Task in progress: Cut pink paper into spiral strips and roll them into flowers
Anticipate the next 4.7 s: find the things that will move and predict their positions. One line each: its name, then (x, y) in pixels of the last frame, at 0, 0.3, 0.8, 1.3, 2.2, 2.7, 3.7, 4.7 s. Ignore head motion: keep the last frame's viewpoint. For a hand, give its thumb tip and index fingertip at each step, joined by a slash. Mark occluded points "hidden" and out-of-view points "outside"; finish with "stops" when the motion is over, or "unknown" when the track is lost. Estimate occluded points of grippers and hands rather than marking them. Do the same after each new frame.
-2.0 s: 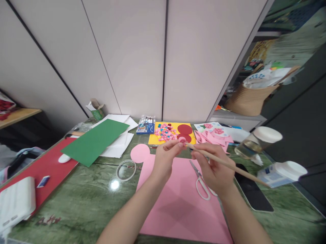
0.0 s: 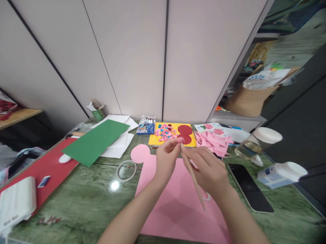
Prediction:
small rolled pink paper flower: (181, 140) (181, 141) (183, 142) (181, 140) (181, 140) (178, 139) (178, 139) (189, 146)
wooden stick: (194, 178) (201, 181) (204, 185) (200, 182) (194, 179) (190, 176) (189, 177) (227, 168)
left hand: (183, 144)/(183, 141) (182, 144)/(183, 141) (184, 146)/(186, 142) (183, 144)/(183, 141) (183, 144)/(184, 140) (180, 143)/(181, 139) (180, 142)/(181, 139) (190, 149)/(193, 148)
right hand: (188, 155)/(180, 152) (187, 154)/(190, 163) (184, 156)/(199, 172) (182, 155)/(188, 157) (183, 156)/(189, 166) (185, 157)/(181, 155) (185, 157)/(179, 155) (193, 150)/(198, 145)

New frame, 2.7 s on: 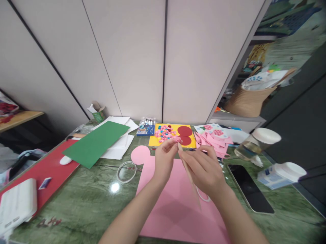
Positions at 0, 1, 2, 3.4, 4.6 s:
small rolled pink paper flower: (177, 140) (177, 140) (188, 147) stops
wooden stick: (190, 176) (189, 177) (226, 168) (210, 153) (209, 154)
left hand: (180, 144)/(180, 140) (179, 143)/(180, 140) (189, 150)/(192, 149) (185, 153)/(190, 143) (189, 148)/(191, 145)
right hand: (184, 157)/(180, 156) (184, 158)/(178, 156) (192, 151)/(196, 146) (189, 145)/(193, 141) (192, 145)/(190, 143)

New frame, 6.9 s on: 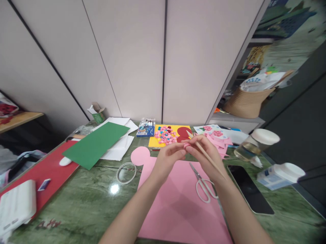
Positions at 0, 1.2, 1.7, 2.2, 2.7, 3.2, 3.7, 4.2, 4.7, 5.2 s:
small rolled pink paper flower: (187, 146) (184, 145) (183, 144) (181, 143) (167, 138) (163, 136) (169, 138) (172, 140) (170, 138) (169, 137)
wooden stick: (206, 155) (207, 154) (202, 159) (208, 155) (215, 154) stops
left hand: (187, 150)/(189, 146) (182, 143)/(186, 147) (183, 144)/(188, 146) (179, 141)/(182, 145) (166, 135)/(169, 141) (159, 132)/(162, 134) (169, 138)/(170, 138) (174, 141)/(174, 138) (173, 139)/(169, 136) (168, 137)/(170, 136)
right hand: (187, 147)/(192, 144) (190, 146)/(190, 142) (184, 149)/(188, 144) (191, 143)/(190, 140) (199, 140)/(197, 139) (200, 140)/(198, 139) (198, 142)/(197, 140) stops

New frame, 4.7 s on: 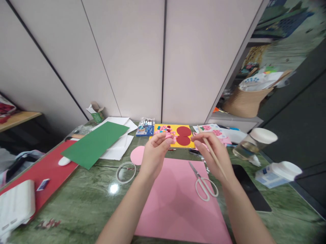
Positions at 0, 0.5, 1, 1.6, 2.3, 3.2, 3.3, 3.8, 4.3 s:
small rolled pink paper flower: (170, 137) (169, 136) (171, 138) (171, 138) (170, 138) (182, 146) (182, 146) (181, 153) (177, 145)
wooden stick: (212, 153) (213, 153) (212, 153) (210, 154) (210, 155) (207, 156) (207, 156) (201, 159) (199, 161)
left hand: (172, 138)/(169, 135) (168, 136)/(170, 135) (169, 138)/(167, 134) (171, 141)/(167, 134) (171, 139)/(167, 132) (184, 149)/(182, 146) (182, 147)/(182, 144) (183, 153)/(175, 150) (178, 147)/(177, 144)
right hand: (196, 141)/(194, 140) (197, 141)/(196, 140) (196, 142)/(194, 141) (194, 143)/(193, 142) (194, 144)/(193, 142) (192, 145)/(191, 144) (192, 146)/(190, 145) (187, 151)/(187, 151) (186, 154)/(184, 153)

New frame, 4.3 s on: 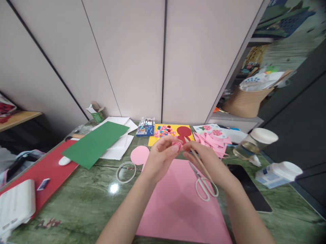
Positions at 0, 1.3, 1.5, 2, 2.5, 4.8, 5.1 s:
small rolled pink paper flower: (177, 145) (158, 134) (159, 135) (164, 137) (171, 136) (180, 138) (180, 138)
wooden stick: (199, 161) (198, 162) (197, 162) (198, 162) (198, 163) hidden (189, 154)
pink paper circle: (140, 155) (140, 155) (140, 155) (140, 155) (140, 155) (143, 151) (148, 148)
left hand: (179, 147)/(177, 143) (160, 132)/(158, 129) (162, 134)/(157, 127) (166, 136)/(161, 131) (169, 135)/(168, 132) (149, 139)/(148, 138) (153, 135)/(153, 133)

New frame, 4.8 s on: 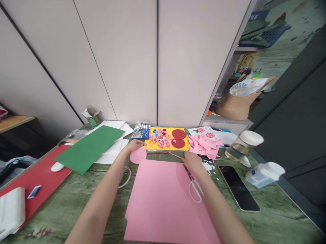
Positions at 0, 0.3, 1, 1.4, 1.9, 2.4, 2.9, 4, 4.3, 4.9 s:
pink paper circle: (138, 155) (142, 152) (159, 141) (164, 155) (185, 147) (167, 133) (164, 132) stops
white-handled scissors: (194, 183) (194, 183) (193, 182) (192, 158) (215, 147) (206, 160) (195, 164) (194, 166) stops
left hand: (144, 143)/(144, 142) (148, 138)/(148, 137) (149, 128)/(149, 126) (164, 139)/(163, 137) (181, 155)/(176, 138) (166, 142)/(158, 133) stops

